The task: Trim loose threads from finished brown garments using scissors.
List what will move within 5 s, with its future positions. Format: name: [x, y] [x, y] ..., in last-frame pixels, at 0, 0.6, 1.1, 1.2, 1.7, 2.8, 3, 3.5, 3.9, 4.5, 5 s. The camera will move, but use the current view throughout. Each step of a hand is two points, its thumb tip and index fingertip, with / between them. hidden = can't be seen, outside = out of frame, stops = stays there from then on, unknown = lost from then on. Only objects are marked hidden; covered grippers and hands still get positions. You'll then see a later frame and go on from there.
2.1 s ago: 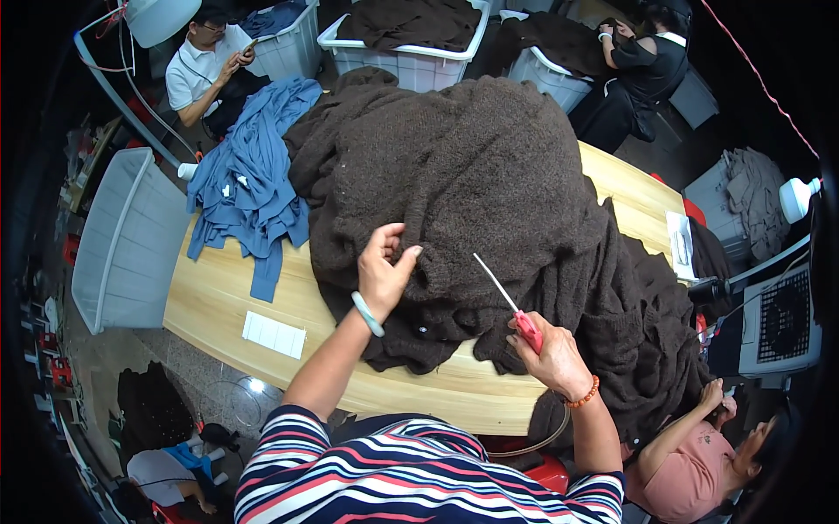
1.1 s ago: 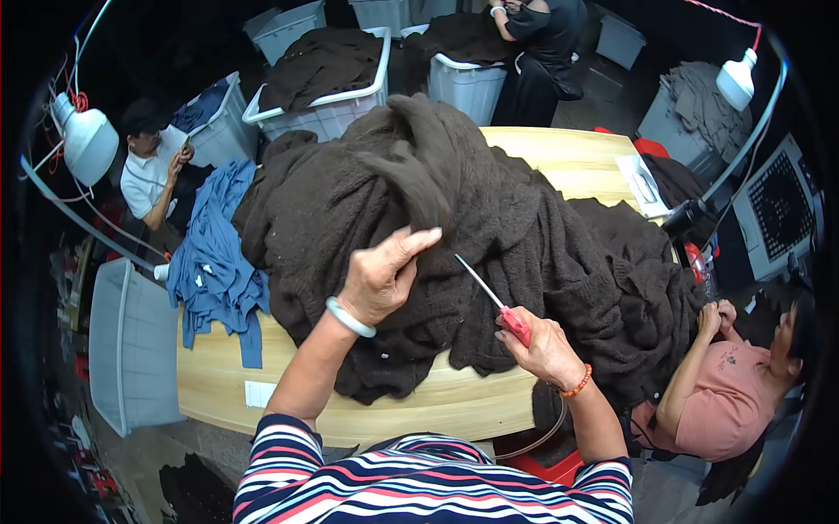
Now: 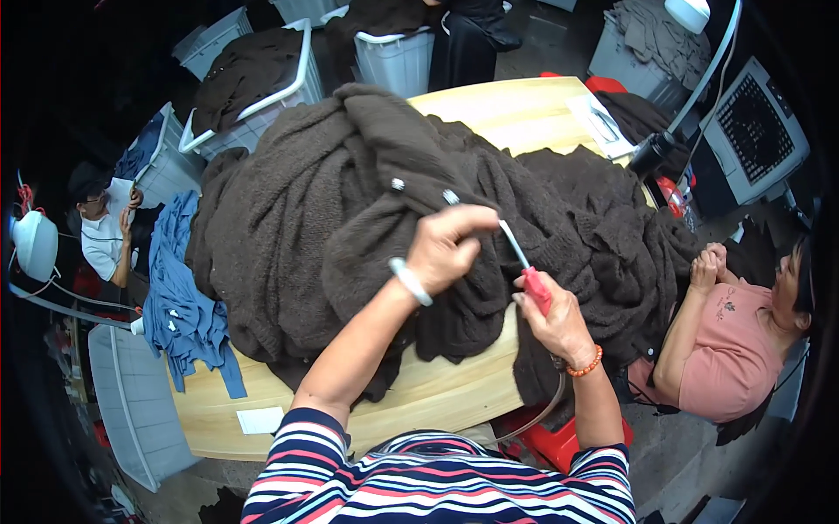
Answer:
red-handled air gun with metal nozzle: [531, 278] [542, 325] [551, 316] [551, 313] [541, 299] [527, 341] [530, 330] [507, 357] [519, 359] [504, 369] [533, 352]
brown knit cardigan: [400, 203] [449, 220] [460, 216] [453, 213] [454, 217] [447, 219] [441, 217] [437, 216] [445, 220] [439, 222] [450, 221]
left hand: [460, 237]/[476, 220] [487, 264]/[492, 230] [509, 246]/[500, 223] [506, 240]/[499, 221] [505, 247]/[484, 245] [487, 278]/[485, 275] [486, 281]/[483, 276] [466, 300]/[461, 298] [456, 325]/[467, 305] [443, 324]/[451, 317] [476, 280]/[485, 264]
right hand: [524, 297]/[527, 285] [539, 339]/[545, 331] [546, 326]/[553, 320] [547, 322]/[553, 314] [539, 313]/[547, 311] [527, 357]/[532, 351] [530, 347]/[537, 343] [517, 368]/[523, 362] [523, 372]/[528, 366] [507, 384]/[514, 381] [531, 363]/[538, 361]

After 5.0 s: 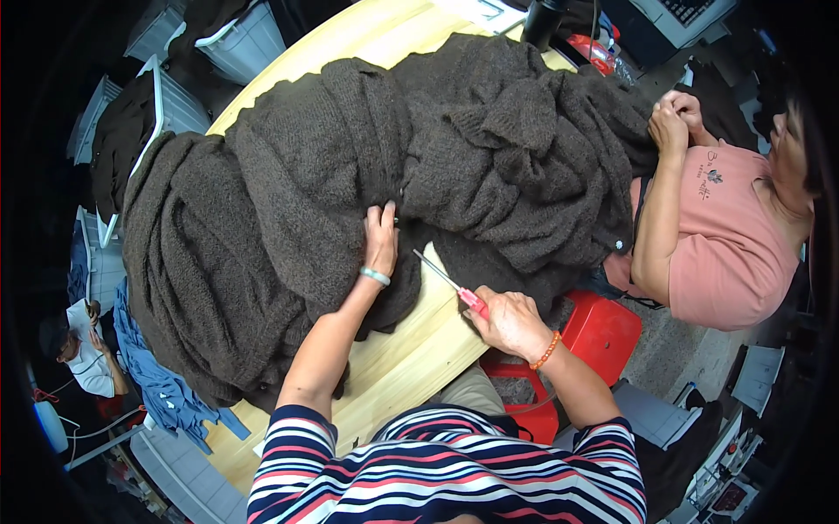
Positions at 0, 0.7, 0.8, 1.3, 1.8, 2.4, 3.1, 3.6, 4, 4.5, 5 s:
red-handled air gun with metal nozzle: [467, 297] [402, 319] [420, 293] [534, 121] [426, 240] [303, 364] [300, 322] [277, 287] [286, 301] [313, 286] [276, 255]
brown knit cardigan: [328, 186] [327, 199] [391, 187] [483, 126] stops
brown knit cardigan: [203, 262] [203, 262] [203, 262] [203, 262] [204, 268] [207, 269] [206, 257] [214, 257] stops
left hand: [384, 233]/[384, 213] [357, 280]/[347, 239] [417, 268]/[411, 208] [467, 235]/[458, 184] [253, 290]/[245, 275] [228, 300]/[234, 294] [228, 251]/[210, 244] [229, 260]/[230, 257] [223, 262]/[222, 245] [233, 213]/[213, 207] [231, 230]/[230, 229]
right hand: [468, 313]/[478, 305] [417, 321]/[420, 308] [399, 299]/[398, 284] [538, 141]/[542, 146] [428, 265]/[417, 232] [316, 372]/[309, 348] [312, 339]/[306, 316] [288, 306]/[293, 289] [300, 317]/[300, 297] [325, 302]/[324, 282] [290, 281]/[292, 260]

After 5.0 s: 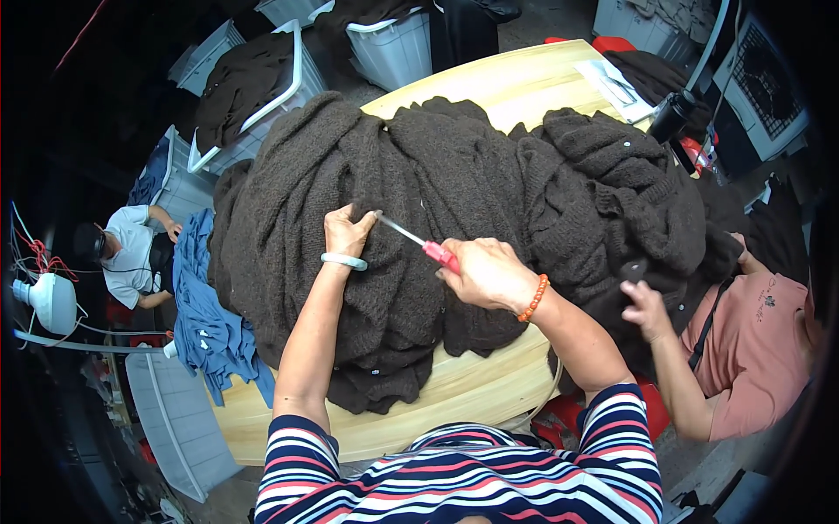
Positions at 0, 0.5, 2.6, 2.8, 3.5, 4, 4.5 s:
red-handled air gun with metal nozzle: [434, 250] [437, 307] [440, 324] [443, 320] [463, 316] [460, 322] [468, 327]
brown knit cardigan: [347, 225] [351, 228] [318, 253] [319, 251] [324, 251] [321, 252] [327, 240]
left hand: [375, 211]/[372, 209] [361, 264]/[359, 263] [268, 301]/[270, 296] [262, 307]/[254, 306] [265, 320]/[257, 312] [292, 333]/[270, 304] [225, 326]/[213, 312]
right hand: [441, 278]/[445, 260] [449, 327]/[452, 310] [440, 344]/[439, 322] [442, 340]/[440, 318] [465, 336]/[464, 319] [465, 341]/[464, 324] [469, 345]/[470, 325]

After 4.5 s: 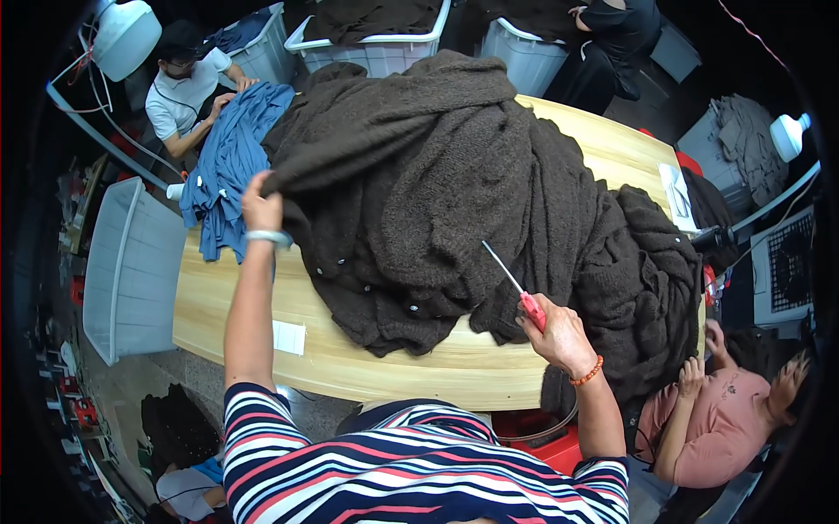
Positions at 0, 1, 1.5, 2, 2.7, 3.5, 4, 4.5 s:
red-handled air gun with metal nozzle: [528, 304] [541, 296] [554, 281] [562, 317] [534, 320] [506, 235] [554, 245] [584, 271]
brown knit cardigan: [433, 170] [450, 193] [456, 183] [479, 171] [468, 174] [478, 169] [477, 181] [490, 182]
left hand: [270, 190]/[268, 170] [484, 290]/[501, 265] [398, 223]/[376, 198] [400, 83]/[400, 68] [475, 241]/[479, 232] [478, 240]/[507, 203] [396, 129]/[413, 125] [435, 179]/[463, 156]
right hand: [523, 319]/[529, 304] [517, 317]/[532, 258] [537, 298]/[538, 277] [544, 340]/[547, 317] [527, 337]/[534, 326] [491, 255]/[509, 236] [533, 266]/[533, 240] [563, 293]/[564, 267]

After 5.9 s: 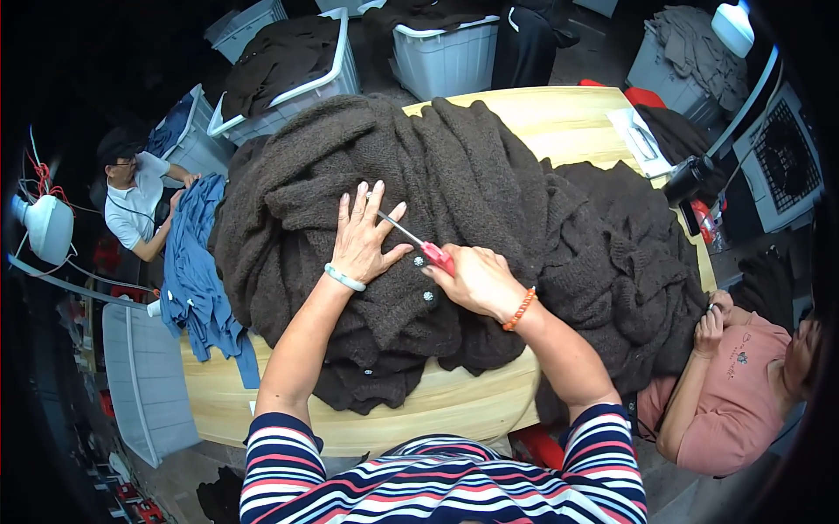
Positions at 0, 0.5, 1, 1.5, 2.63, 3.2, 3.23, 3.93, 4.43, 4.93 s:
red-handled air gun with metal nozzle: [433, 253] [441, 256] [490, 358] [480, 340] [454, 297] [440, 297] [438, 298] [410, 298] [431, 294] [435, 326]
brown knit cardigan: [361, 216] [363, 216] [362, 223] [352, 228] [366, 227] [359, 224] [358, 226] [344, 227] [345, 228] [354, 229]
left hand: [406, 248]/[402, 205] [410, 251]/[410, 210] [430, 314]/[437, 279] [393, 268]/[391, 239] [380, 264]/[371, 245] [348, 241]/[348, 234] [345, 242]/[346, 235] [334, 247]/[335, 241] [353, 248]/[345, 223] [364, 264]/[367, 250]
right hand: [434, 272]/[452, 269] [438, 275]/[457, 271] [488, 373]/[503, 362] [475, 356]/[491, 346] [451, 317]/[467, 307] [443, 314]/[459, 307] [441, 315]/[457, 307] [416, 315]/[430, 301] [432, 313]/[447, 303] [438, 344]/[455, 333]

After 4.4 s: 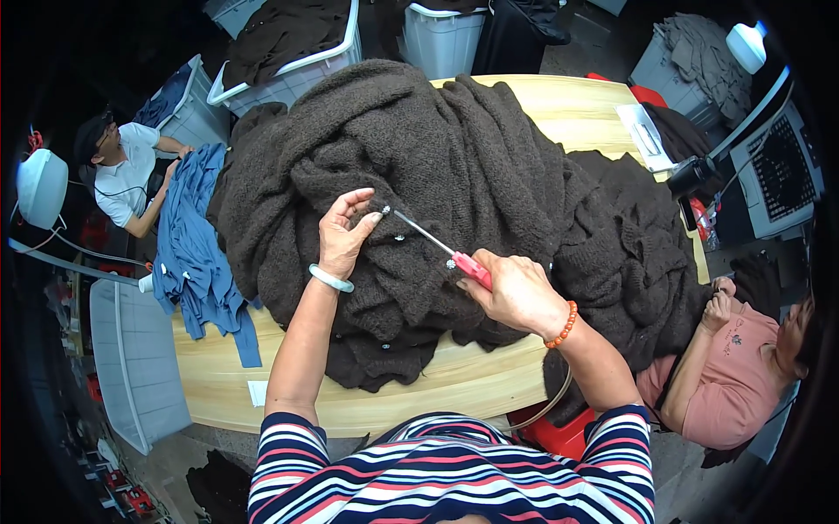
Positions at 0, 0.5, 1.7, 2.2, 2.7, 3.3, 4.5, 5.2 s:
red-handled air gun with metal nozzle: [465, 263] [466, 297] [536, 347] hidden hidden [603, 373] [566, 324] [513, 278]
brown knit cardigan: [374, 194] [384, 197] [445, 240] [499, 489] [654, 285] [656, 287] [652, 279] [652, 279]
left hand: [379, 215]/[371, 190] [388, 233]/[392, 219] [376, 264]/[381, 239] unknown
right hand: [466, 283]/[480, 273] [469, 315]/[485, 305] [531, 362]/[541, 353] [381, 401]/[348, 390] [626, 340]/[627, 308] [592, 373]/[598, 358] [560, 338]/[564, 316] [517, 299]/[519, 277]

